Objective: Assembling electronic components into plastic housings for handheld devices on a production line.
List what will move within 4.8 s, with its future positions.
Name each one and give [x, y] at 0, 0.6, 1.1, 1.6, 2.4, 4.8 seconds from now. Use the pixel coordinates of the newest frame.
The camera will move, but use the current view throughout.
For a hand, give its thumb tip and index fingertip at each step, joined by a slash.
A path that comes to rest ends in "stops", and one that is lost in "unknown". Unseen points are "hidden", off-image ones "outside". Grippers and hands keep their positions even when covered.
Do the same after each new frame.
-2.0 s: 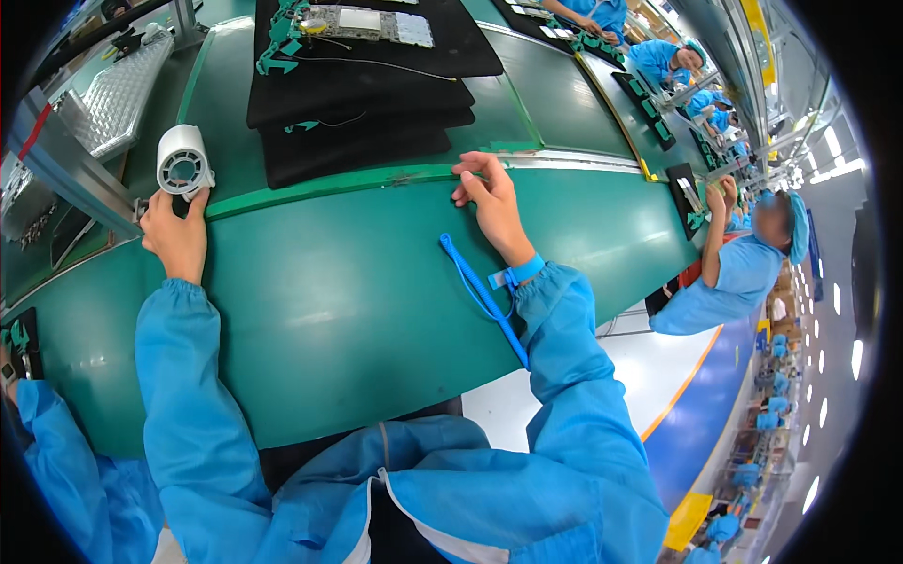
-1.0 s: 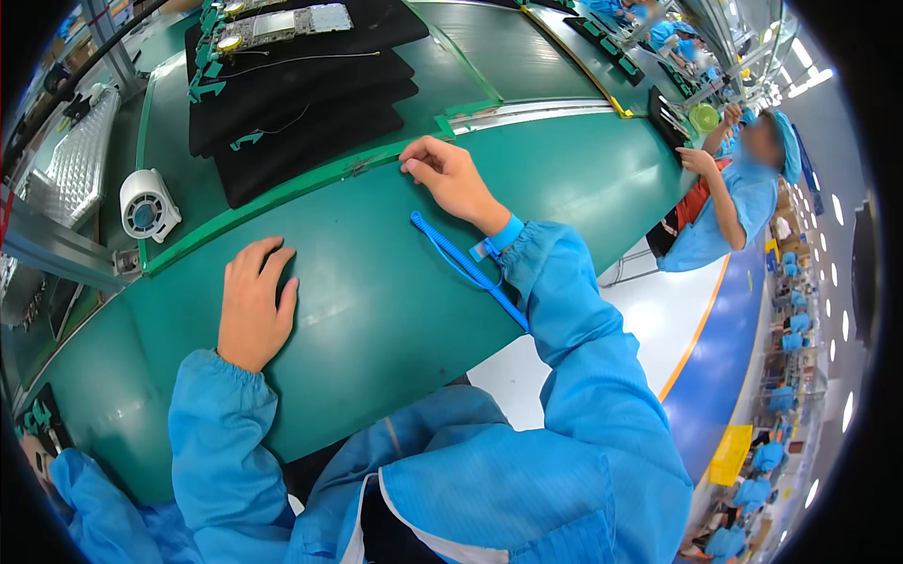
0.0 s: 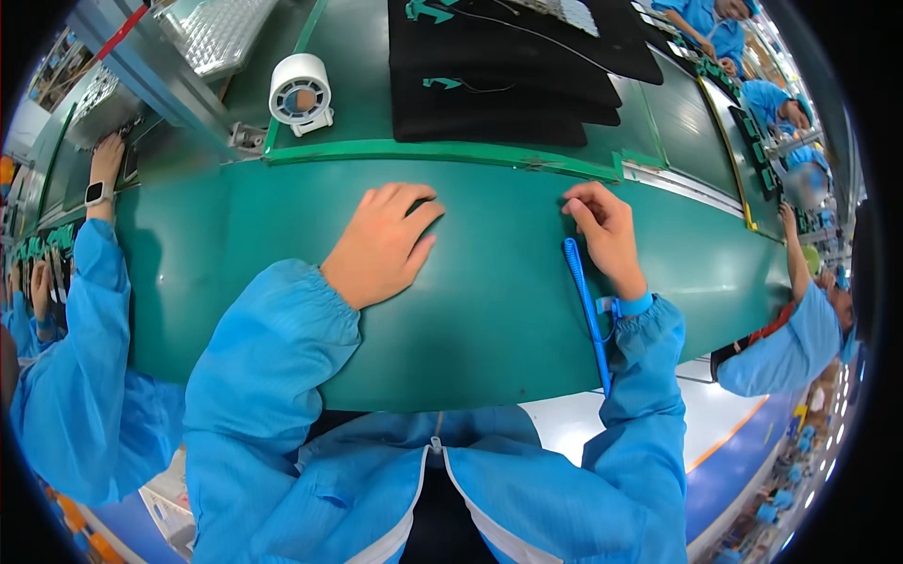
left hand: [423, 240]/[439, 212] [428, 236]/[440, 209] [436, 237]/[446, 209] [443, 236]/[448, 210] stops

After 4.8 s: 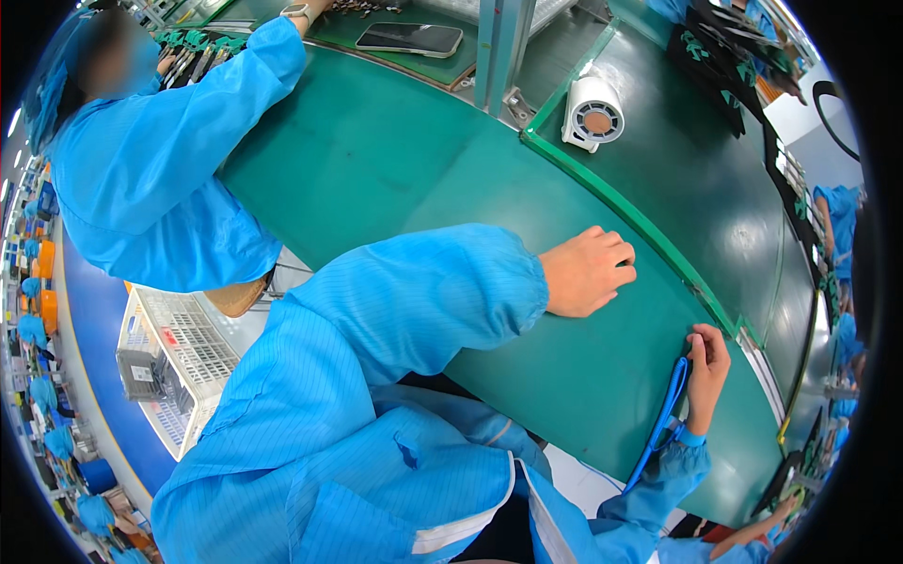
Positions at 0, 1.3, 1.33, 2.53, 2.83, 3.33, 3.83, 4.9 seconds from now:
black tray of circuit boards: [212, 63] [340, 134] [340, 132] [705, 358] [719, 214] [698, 159] stops
left hand: [608, 296]/[624, 281] [332, 204]/[316, 183] [329, 200]/[315, 185] [591, 308]/[589, 304] [585, 294]/[586, 288] [588, 299]/[595, 295] [584, 292]/[592, 290] [575, 284]/[582, 277]
right hand: [698, 335]/[695, 327] [698, 330]/[695, 323] [698, 330]/[695, 322] [684, 469]/[711, 455] [730, 286]/[728, 277] [687, 282]/[686, 270] [679, 283]/[677, 271] unknown

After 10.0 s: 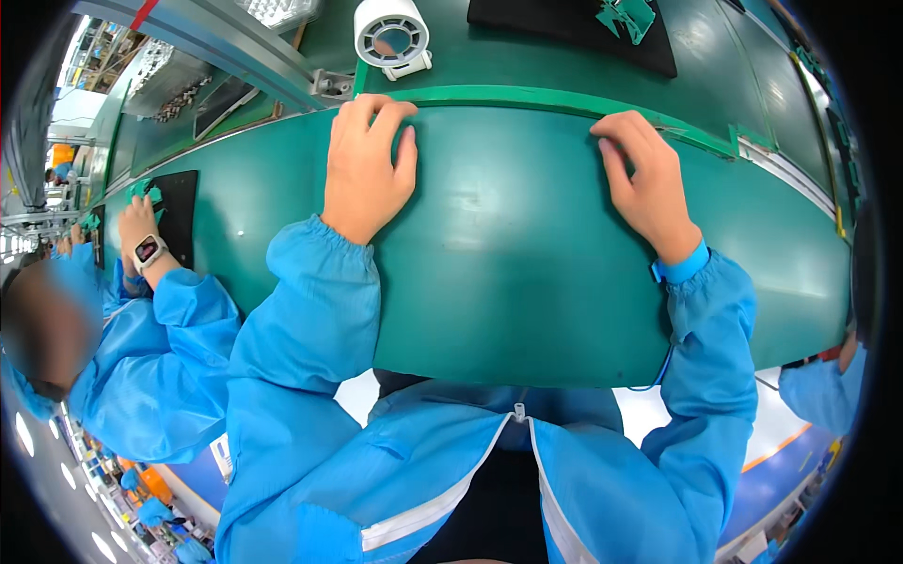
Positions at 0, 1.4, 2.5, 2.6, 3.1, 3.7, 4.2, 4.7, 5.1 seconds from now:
black tray of circuit boards: [167, 219] [167, 219] [167, 219] [167, 219] [167, 219] [289, 221] [421, 278] [472, 255] [458, 263]
circuit board with green housing: hidden hidden hidden hidden hidden [181, 239] [290, 271] [370, 234] [370, 234]
circuit board with green housing: hidden hidden hidden hidden hidden [212, 241] [378, 263] [438, 248] [438, 248]
circuit board with green housing: hidden hidden hidden hidden hidden [256, 244] [471, 285] [482, 295] [482, 295]
left hand: [413, 140]/[420, 118] [398, 142]/[394, 99] [405, 148]/[401, 106] [420, 183]/[419, 138] [349, 326]/[343, 306] [323, 321]/[307, 300] [569, 403]/[574, 392] [336, 295]/[326, 279] [327, 232]/[315, 201]
right hand: [606, 146]/[599, 133] [595, 148]/[596, 112] [600, 149]/[614, 102] [606, 149]/[618, 105] [606, 176]/[602, 152] [650, 173]/[640, 154] [632, 163]/[626, 118] [655, 159]/[650, 109] [667, 139]/[664, 126]

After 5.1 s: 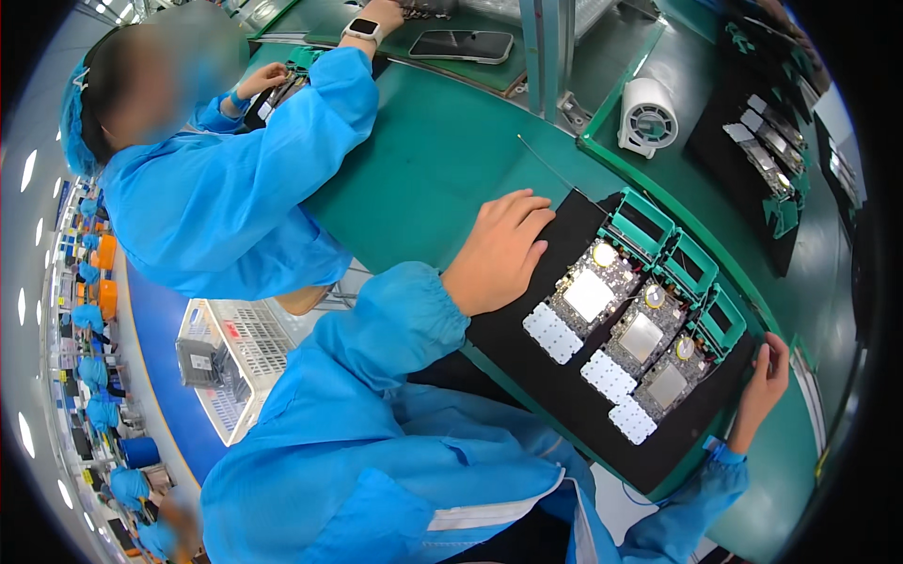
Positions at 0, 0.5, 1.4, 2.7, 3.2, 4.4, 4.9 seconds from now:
circuit board with green housing: [593, 282] [593, 282] [643, 284] [678, 300] [682, 307] [617, 296] [614, 293]
circuit board with green housing: [643, 324] [643, 324] [643, 324] [643, 324] [643, 324] [652, 331] [673, 352]
left hand: [542, 246]/[555, 217] [556, 246]/[565, 233] [648, 292]/[672, 249] [677, 334]/[672, 284] [675, 340]/[677, 276] [605, 337]/[636, 324] [650, 348]/[688, 335]
right hand: [766, 348]/[768, 337] [769, 344]/[774, 328] [689, 301]/[681, 215] [689, 328]/[720, 259] [694, 339]/[718, 269] [698, 324]/[670, 261] [712, 354]/[719, 287]

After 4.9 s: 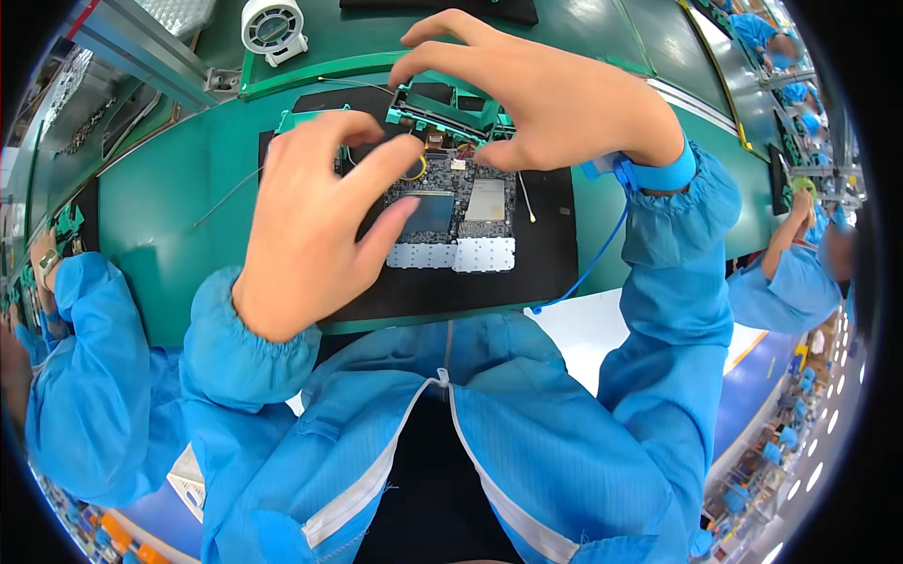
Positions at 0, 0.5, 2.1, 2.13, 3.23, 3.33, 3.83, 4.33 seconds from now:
circuit board with green housing: [430, 176] [447, 194] [472, 170] [473, 168] [460, 175] [403, 169] [376, 135] [376, 135]
circuit board with green housing: [488, 197] [488, 197] [488, 197] [488, 197] hidden hidden [493, 184] [541, 186]
left hand: [391, 199]/[405, 151] [424, 228]/[411, 188] [493, 195]/[452, 137] [493, 195]/[452, 136] [480, 219]/[474, 184] [501, 225]/[513, 207] [438, 184]/[462, 152] [526, 215]/[527, 176]
right hand: [479, 138]/[405, 78] [493, 178]/[446, 109] [516, 178]/[477, 104] [517, 176]/[479, 101] [488, 171]/[402, 127] [459, 136]/[376, 99] [540, 135]/[459, 103] [584, 182]/[546, 113]

